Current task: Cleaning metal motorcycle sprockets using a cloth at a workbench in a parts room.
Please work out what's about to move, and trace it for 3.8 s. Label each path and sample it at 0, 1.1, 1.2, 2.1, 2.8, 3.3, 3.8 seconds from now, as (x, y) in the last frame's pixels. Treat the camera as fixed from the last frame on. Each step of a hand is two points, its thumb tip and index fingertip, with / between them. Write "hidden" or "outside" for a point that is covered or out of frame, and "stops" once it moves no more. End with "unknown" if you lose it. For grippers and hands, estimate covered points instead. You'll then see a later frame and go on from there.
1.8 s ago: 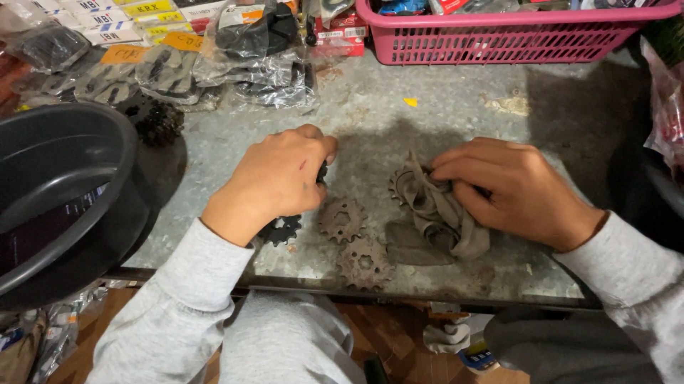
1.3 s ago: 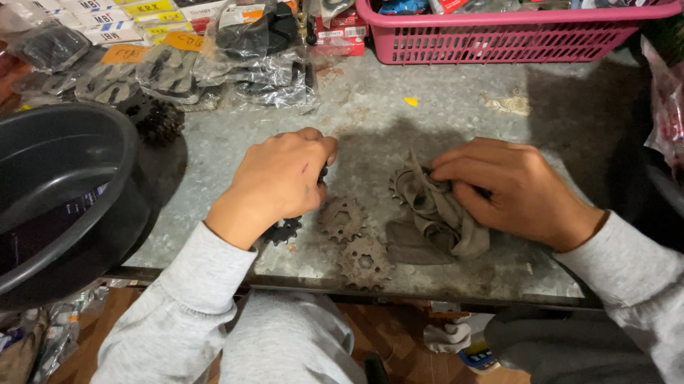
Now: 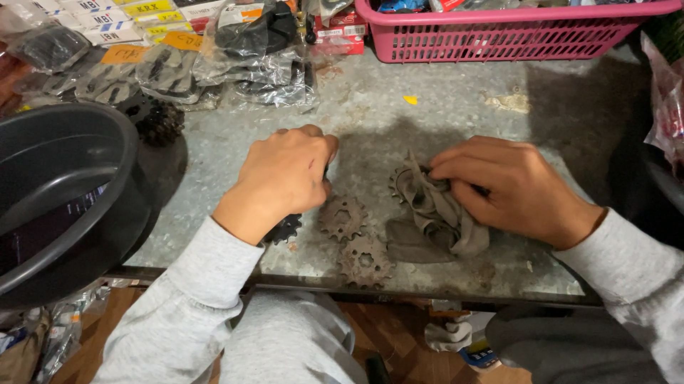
large black sprocket: hidden (302, 170) (303, 169) (311, 177) stops
left hand: (308, 182)/(317, 168) (280, 201)/(316, 145) (285, 198)/(316, 148) (293, 193)/(322, 168) (296, 192)/(321, 165) (297, 192)/(322, 163) (293, 187)/(317, 167)

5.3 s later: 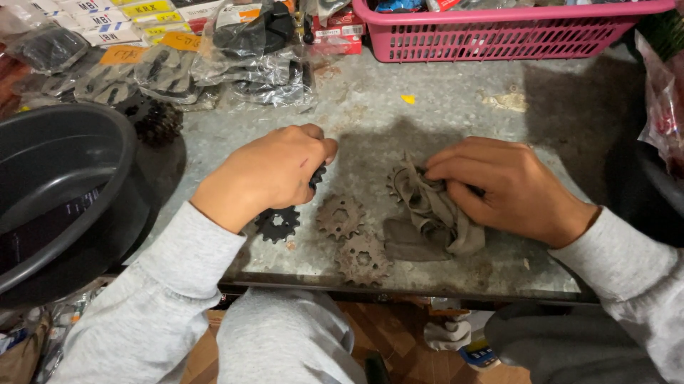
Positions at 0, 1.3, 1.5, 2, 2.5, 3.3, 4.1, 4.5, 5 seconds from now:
grey-brown cleaning cloth: (436, 215) (489, 163) (497, 150) (455, 196) (452, 176) (429, 131) (416, 138) (420, 123) (425, 138)
large black sprocket: (316, 175) (301, 169) stops
silver steel sprocket: (394, 182) hidden hidden (410, 168) (419, 166) hidden hidden hidden hidden
left hand: (296, 188)/(318, 165) (407, 201)/(409, 171) (411, 209)/(413, 170) (413, 187)/(418, 154) (429, 152)/(422, 137) (383, 117)/(421, 112) (380, 113)/(430, 118) (384, 116)/(431, 118) (368, 111)/(411, 112)
right hand: (452, 181)/(434, 177) (553, 98)/(541, 74) (583, 72)/(581, 54) (456, 176)/(441, 136) (479, 149)/(460, 115) (457, 173)/(425, 142) (464, 183)/(426, 162) (446, 189)/(425, 129) (479, 171)/(445, 143)

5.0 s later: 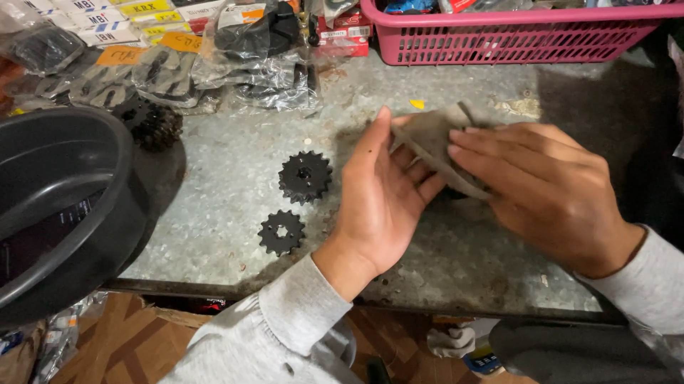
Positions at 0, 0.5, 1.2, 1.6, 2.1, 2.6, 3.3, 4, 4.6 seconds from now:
grey-brown cleaning cloth: (436, 144) (429, 149) (451, 134) (424, 155) (493, 182) (484, 167) (458, 190) (455, 164) (445, 164)
silver steel sprocket: hidden hidden (428, 150) (442, 149) (456, 148) (479, 128) (446, 137) (438, 148) hidden
left hand: (378, 116)/(422, 117) (380, 117)/(432, 120) (370, 110)/(410, 127) (387, 120)/(444, 114) (439, 162)/(444, 120) (412, 144)/(412, 125) (401, 120)/(450, 111) (403, 120)/(458, 118) (397, 121)/(464, 130)
right hand: (491, 179)/(458, 150) (488, 187)/(443, 160) (489, 166)/(460, 125) (485, 194)/(437, 161) (502, 142)/(492, 117) (502, 140)/(515, 127) (477, 163)/(465, 113) (458, 180)/(455, 114) (492, 195)/(452, 162)

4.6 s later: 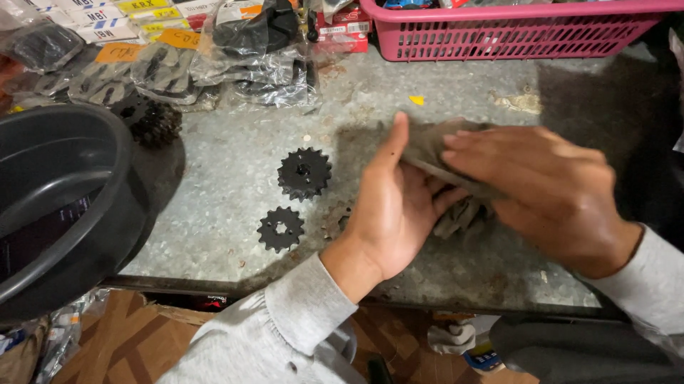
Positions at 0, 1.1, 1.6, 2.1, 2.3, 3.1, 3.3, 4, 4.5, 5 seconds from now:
grey-brown cleaning cloth: (444, 160) (476, 215) (472, 145) (504, 142) (469, 165) (445, 177) stops
silver steel sprocket: hidden (481, 132) (456, 158) (425, 127) (316, 60) (307, 163) (305, 161) (306, 167) (310, 168) (315, 169)
left hand: (395, 117)/(463, 125) (487, 165)/(492, 128) (480, 155)/(492, 139) (390, 111)/(424, 89) (264, 50)/(291, 14) (300, 188)/(316, 142) (299, 186)/(313, 142) (297, 192)/(315, 156) (301, 183)/(315, 161) (310, 181)/(314, 162)
right hand: (491, 191)/(451, 158) (491, 146)/(496, 115) (492, 159)/(471, 115) (565, 91)/(546, 67) (524, 108)/(504, 98) (466, 144)/(446, 131) (465, 143)/(441, 129) (458, 146)/(434, 132) stops

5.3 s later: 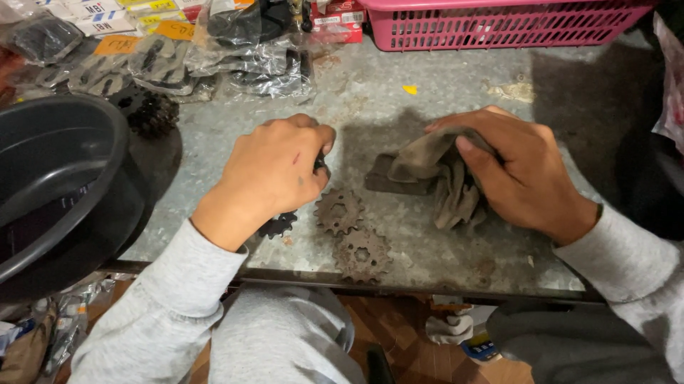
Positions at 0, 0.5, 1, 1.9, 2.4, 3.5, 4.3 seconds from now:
grey-brown cleaning cloth: (441, 173) (440, 173) (440, 173) (440, 178) (471, 158) (414, 146) (426, 161)
silver steel sprocket: (320, 162) hidden hidden (302, 153) stops
small black sprocket: (278, 223) (278, 223) (278, 223) (272, 215) (341, 120) hidden hidden
left hand: (312, 171)/(315, 156) (312, 176)/(318, 133) (317, 173)/(314, 125) (291, 234)/(263, 205) (307, 106)/(348, 96) (374, 133)/(422, 155) (376, 137)/(436, 147)
right hand: (461, 144)/(435, 127) (459, 144)/(434, 129) (459, 144)/(434, 129) (461, 148)/(435, 130) (511, 89)/(485, 94) (433, 181)/(414, 121) (453, 173)/(440, 157)

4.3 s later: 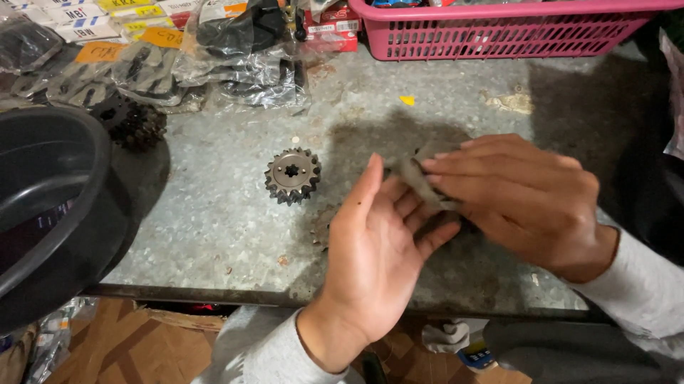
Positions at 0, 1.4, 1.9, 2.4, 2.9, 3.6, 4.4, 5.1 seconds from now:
grey-brown cleaning cloth: (422, 183) (411, 175) (414, 164) (427, 171) (461, 183) (467, 148) (489, 139) (471, 140)
small black sprocket: hidden (424, 147) (422, 142) (445, 147) (424, 169) (432, 172) (455, 161) (451, 192)
left hand: (371, 160)/(432, 169) (357, 162)/(414, 158) (365, 165)/(424, 151) (380, 171)/(438, 157) (419, 205)/(421, 159) (415, 195)/(415, 155) (416, 205)/(425, 165) (437, 205)/(428, 181)
right hand: (449, 195)/(437, 180) (446, 202)/(430, 172) (433, 190)/(418, 155) (442, 192)/(435, 168) (463, 180)/(455, 153) (460, 173)/(448, 160) (478, 153)/(465, 121) (481, 175)/(452, 121)

